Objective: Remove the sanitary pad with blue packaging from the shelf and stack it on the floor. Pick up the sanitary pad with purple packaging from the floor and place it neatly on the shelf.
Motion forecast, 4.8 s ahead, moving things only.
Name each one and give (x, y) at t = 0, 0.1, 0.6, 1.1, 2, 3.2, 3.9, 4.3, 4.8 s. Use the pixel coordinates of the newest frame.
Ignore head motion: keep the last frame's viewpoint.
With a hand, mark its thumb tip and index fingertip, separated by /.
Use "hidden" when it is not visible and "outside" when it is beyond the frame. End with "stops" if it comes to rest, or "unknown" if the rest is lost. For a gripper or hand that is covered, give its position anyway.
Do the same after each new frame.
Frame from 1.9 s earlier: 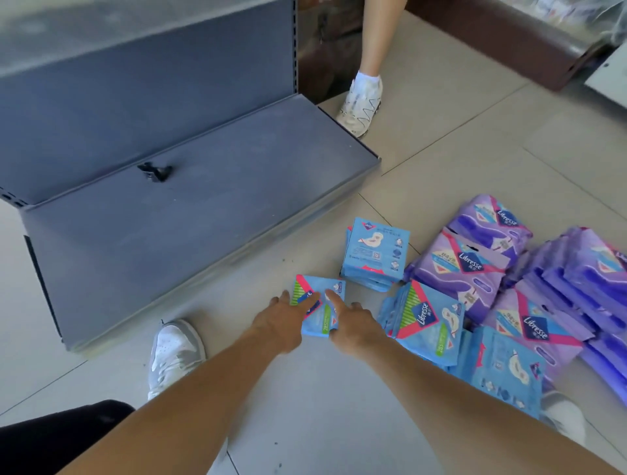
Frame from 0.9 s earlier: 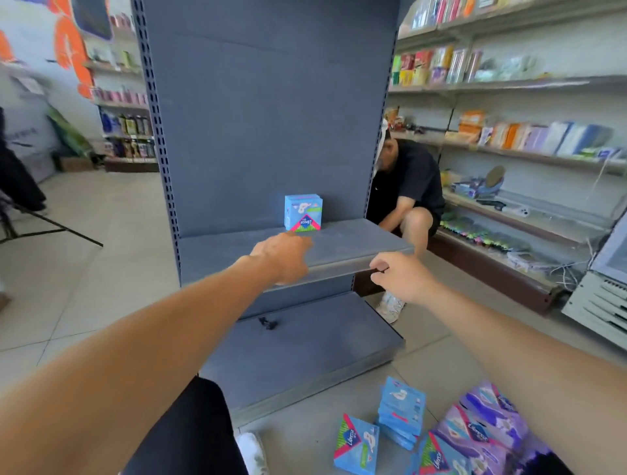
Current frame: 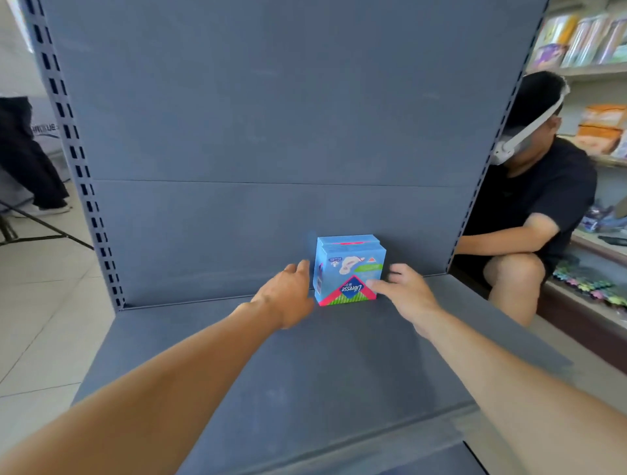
blue sanitary pad pack: (351, 276) (352, 274) (376, 292) (477, 349) outside outside outside outside outside
blue sanitary pad pack: (347, 241) (348, 241) (340, 267) (380, 307) outside hidden hidden hidden hidden
left hand: (307, 294)/(304, 269) (311, 288)/(314, 272) (330, 287)/(324, 263) (357, 346)/(350, 311) outside outside outside unknown
right hand: (365, 283)/(383, 269) (353, 278)/(369, 263) (386, 290)/(389, 274) (539, 373)/(512, 328) outside outside outside unknown

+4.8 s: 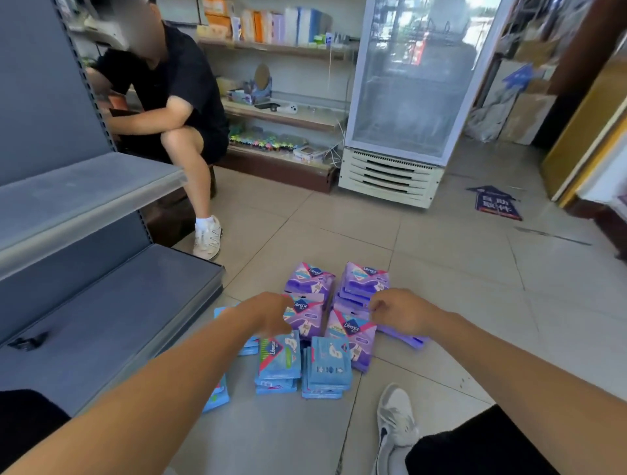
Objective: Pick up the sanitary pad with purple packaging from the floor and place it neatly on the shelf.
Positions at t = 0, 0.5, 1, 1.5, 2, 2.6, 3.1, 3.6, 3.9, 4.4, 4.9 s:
purple Libresse pad pack: (366, 278) (366, 278) (366, 278) (364, 282) (353, 272) (312, 227) (224, 178) outside outside hidden hidden
purple Libresse pad pack: (407, 335) (407, 335) (407, 335) (409, 317) (414, 309) (380, 235) (279, 180) (48, 135) outside outside outside
left hand: (292, 326)/(293, 299) (335, 275)/(331, 256) (382, 270)/(362, 253) (368, 282)/(336, 265) (352, 278)/(349, 275) (313, 234)/(304, 227) (247, 189)/(242, 185) outside/(1, 122) outside outside outside
right hand: (372, 315)/(371, 312) (415, 275)/(416, 279) (427, 297)/(434, 302) (411, 302)/(420, 311) (415, 302)/(418, 303) (390, 231)/(386, 234) (296, 185)/(286, 179) (52, 131)/(84, 124) outside outside outside

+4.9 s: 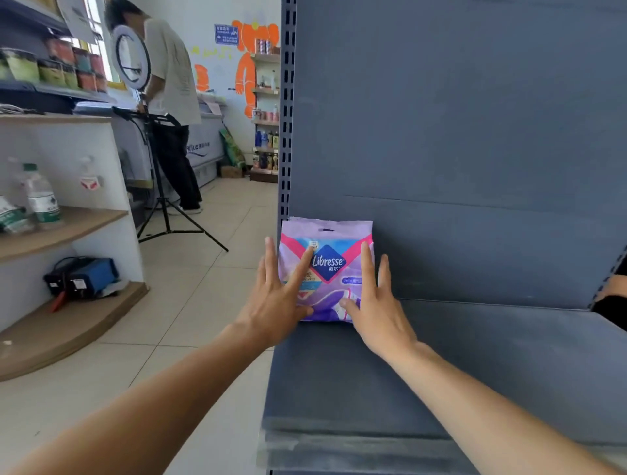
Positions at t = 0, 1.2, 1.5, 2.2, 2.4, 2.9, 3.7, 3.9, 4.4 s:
left hand: (313, 303)/(309, 245) (400, 398)/(378, 379) outside unknown
right hand: (342, 295)/(365, 242) (448, 410)/(442, 362) outside unknown

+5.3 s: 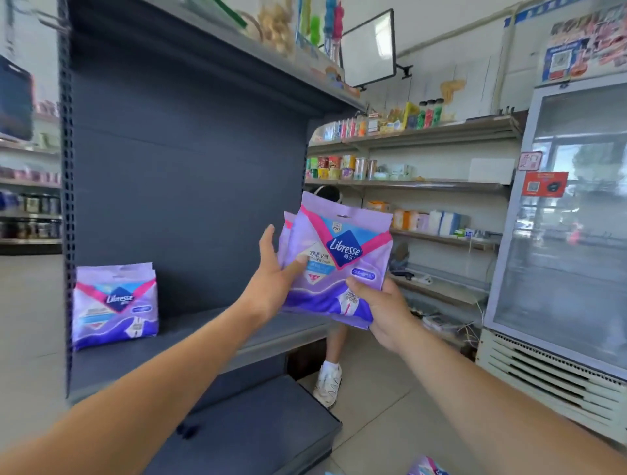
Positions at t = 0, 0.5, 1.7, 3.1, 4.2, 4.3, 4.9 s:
purple Libresse pad pack: (291, 253) (160, 257) (158, 264) hidden hidden hidden hidden
purple Libresse pad pack: (338, 260) (210, 272) (177, 291) (176, 285) stops
left hand: (305, 254)/(285, 228) (197, 311)/(192, 257) (167, 314)/(186, 288) (322, 376)/(325, 357) (450, 460)/(449, 442) (456, 472)/(457, 456) outside
right hand: (345, 283)/(348, 273) (225, 285)/(245, 251) (185, 300)/(202, 278) (378, 370)/(380, 356) outside outside outside

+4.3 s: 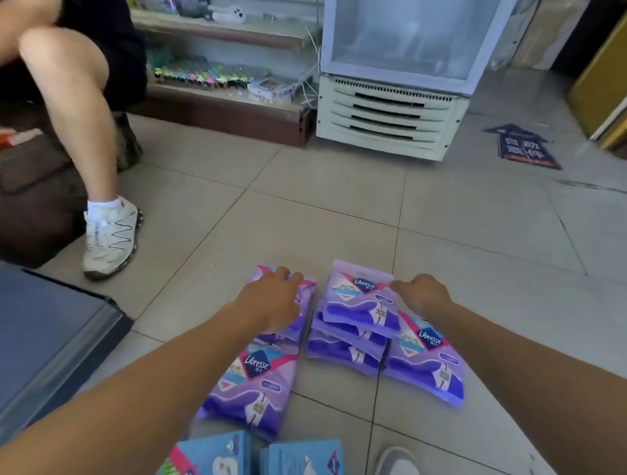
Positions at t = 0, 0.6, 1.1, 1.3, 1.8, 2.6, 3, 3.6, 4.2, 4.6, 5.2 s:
purple Libresse pad pack: (362, 296) (358, 293) (396, 292) (398, 293) (387, 275) (280, 116) outside hidden hidden hidden hidden
purple Libresse pad pack: (350, 331) (350, 331) (355, 318) (353, 315) (340, 277) outside hidden hidden hidden hidden hidden
left hand: (296, 298)/(299, 272) (319, 294)/(321, 282) (355, 316)/(332, 288) (352, 321)/(328, 273) (336, 288)/(319, 236) (79, 153)/(18, 3) unknown
right hand: (390, 281)/(404, 296) (362, 296)/(377, 302) (408, 295)/(412, 300) (412, 294)/(413, 301) (403, 279)/(403, 283) (319, 125)/(314, 112) unknown

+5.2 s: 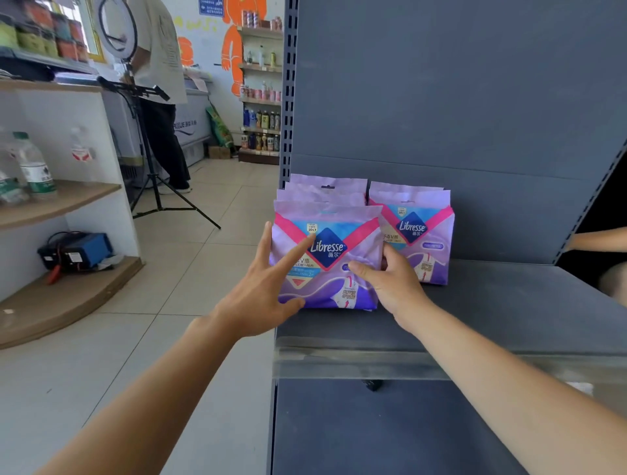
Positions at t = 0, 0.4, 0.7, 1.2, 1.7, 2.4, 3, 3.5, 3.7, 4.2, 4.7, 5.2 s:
purple Libresse pad pack: (326, 256) (330, 256) (329, 258) (326, 255) (313, 250) (313, 250) hidden hidden hidden hidden hidden hidden
left hand: (302, 295)/(314, 234) (307, 293)/(321, 236) (303, 298)/(317, 235) (305, 289)/(316, 232) (405, 320)/(421, 290) outside outside outside outside outside outside outside
right hand: (348, 258)/(355, 247) (351, 267)/(357, 221) (355, 283)/(347, 241) (343, 287)/(330, 242) (456, 322)/(447, 298) outside outside outside outside outside outside outside

